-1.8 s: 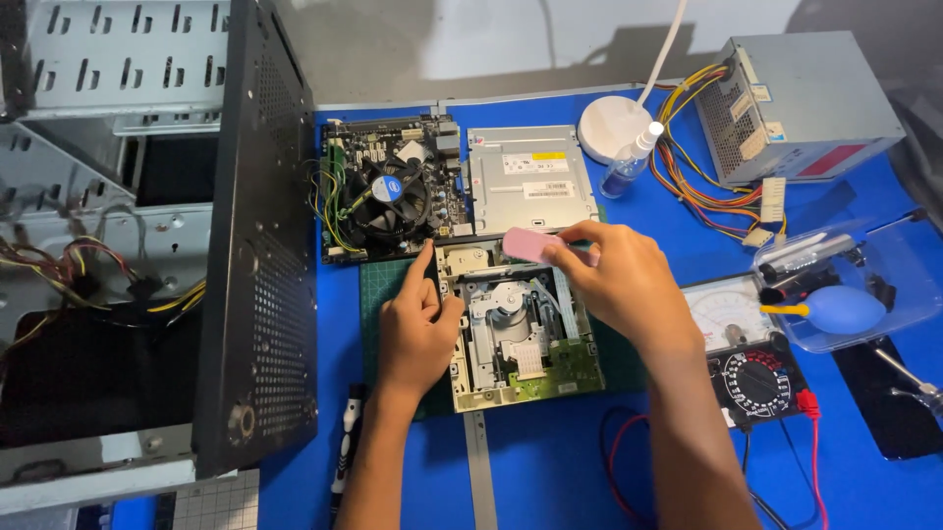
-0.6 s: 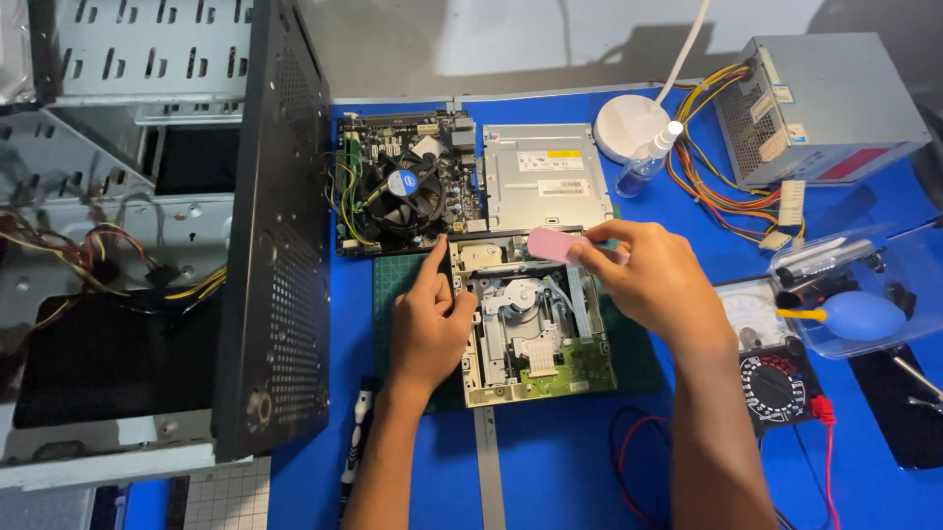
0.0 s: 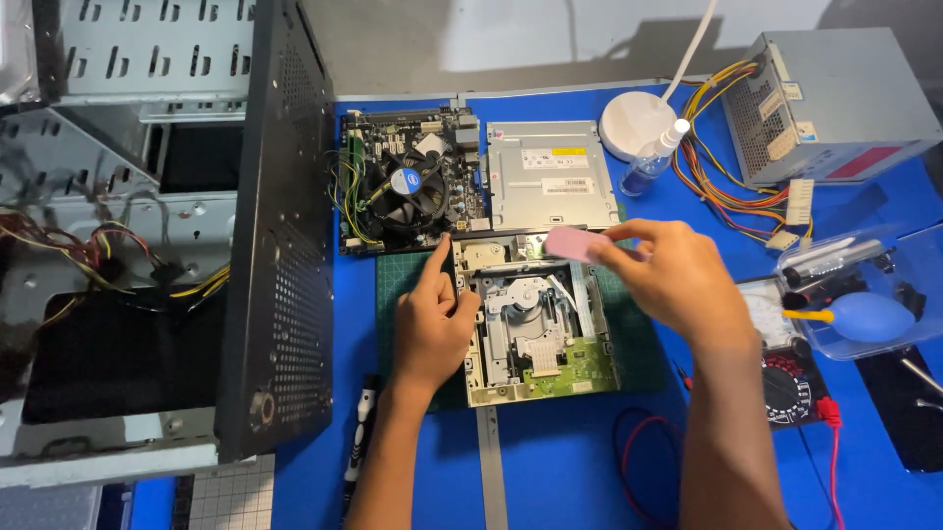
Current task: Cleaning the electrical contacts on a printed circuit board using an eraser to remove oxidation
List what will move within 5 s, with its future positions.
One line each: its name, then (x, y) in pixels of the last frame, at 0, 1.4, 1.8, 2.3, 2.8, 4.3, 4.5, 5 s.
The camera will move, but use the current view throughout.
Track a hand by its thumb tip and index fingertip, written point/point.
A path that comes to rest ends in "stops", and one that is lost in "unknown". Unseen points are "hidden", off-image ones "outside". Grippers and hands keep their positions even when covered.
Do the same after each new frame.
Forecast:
small pink eraser-like cleaning tool: (576, 244) (588, 238) (601, 236) (598, 242) (580, 238) (547, 250) (547, 245) (556, 238)
right hand: (595, 242)/(599, 245) (604, 237)/(612, 240) (621, 231)/(628, 234) (618, 239)/(626, 243) (599, 236)/(603, 239) (565, 244)/(572, 247) (565, 243)/(573, 245) (573, 235)/(580, 236)

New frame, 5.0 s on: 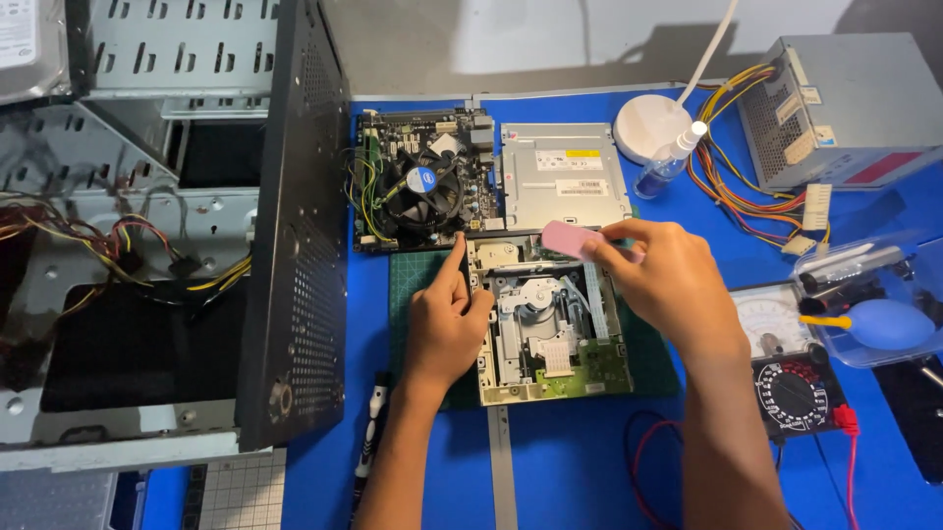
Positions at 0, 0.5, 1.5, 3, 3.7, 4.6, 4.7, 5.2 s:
small pink eraser-like cleaning tool: (572, 240) (560, 246) (565, 249) (570, 241) (561, 244) (601, 241) (601, 243) (584, 244)
right hand: (589, 237)/(596, 239) (578, 240)/(583, 244) (584, 244)/(591, 246) (589, 237)/(594, 241) (581, 241)/(584, 244) (618, 247)/(628, 249) (617, 248)/(628, 250) (611, 249)/(613, 254)

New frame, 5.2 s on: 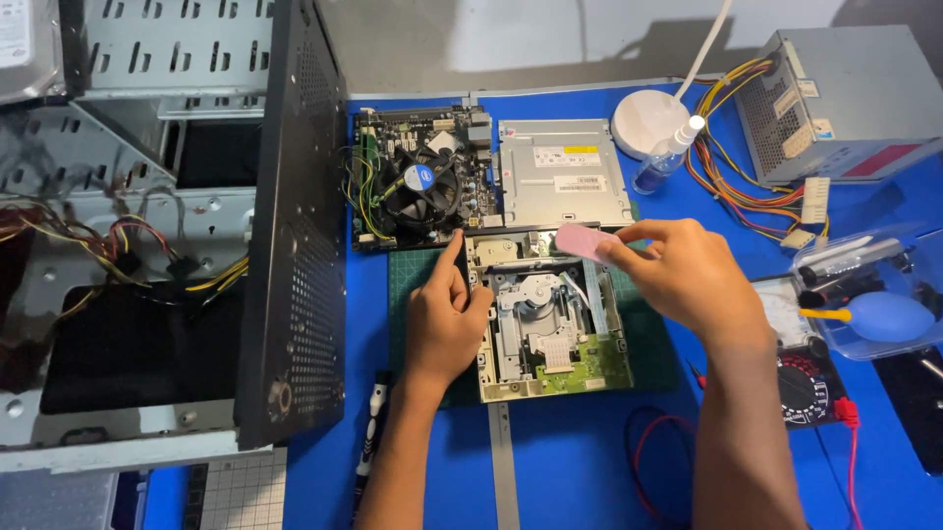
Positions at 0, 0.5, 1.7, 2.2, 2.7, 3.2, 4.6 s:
small pink eraser-like cleaning tool: (584, 241) (559, 250) (561, 238) (564, 236) (568, 237) (565, 236) (610, 237)
right hand: (611, 246)/(612, 251) (581, 250)/(585, 254) (580, 236)/(584, 240) (582, 232)/(588, 235) (585, 235)/(592, 238) (586, 235)/(591, 236) (626, 242)/(637, 246)

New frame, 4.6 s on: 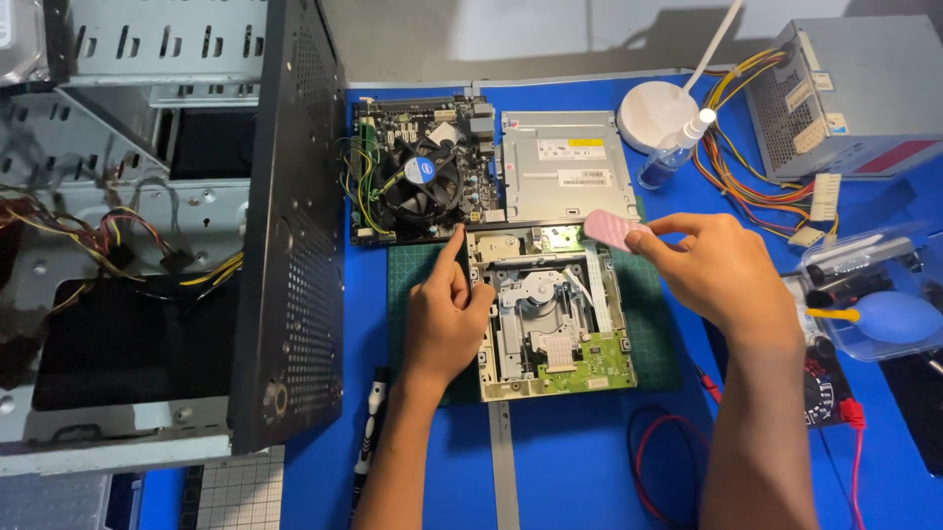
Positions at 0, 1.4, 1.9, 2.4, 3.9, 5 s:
small pink eraser-like cleaning tool: (613, 231) (557, 242) (569, 235) (575, 230) (561, 244) (579, 244)
right hand: (629, 236)/(640, 240) (580, 246)/(583, 249) (591, 230)/(596, 231) (591, 227)/(599, 231) (582, 242)/(590, 246) (596, 247)/(606, 250)

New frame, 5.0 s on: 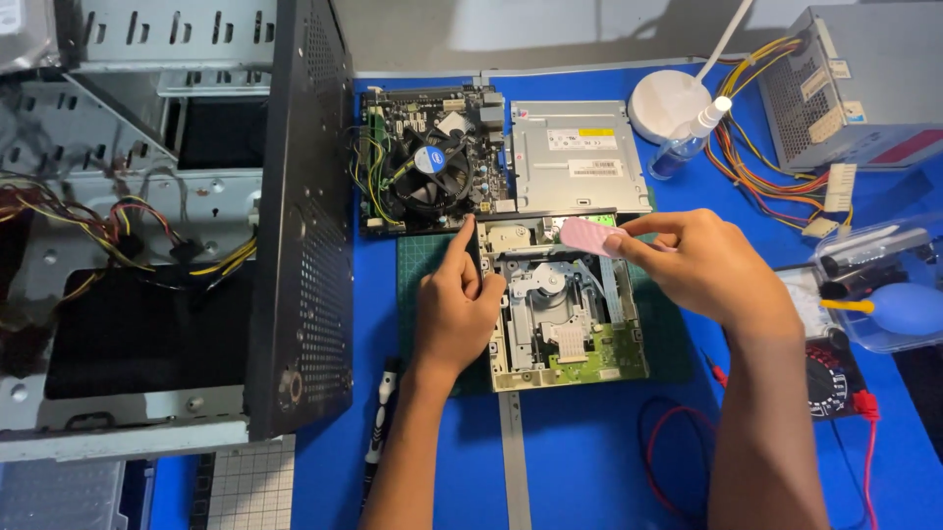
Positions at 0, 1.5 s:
right hand: (607, 240)/(616, 243) (597, 228)/(600, 228)

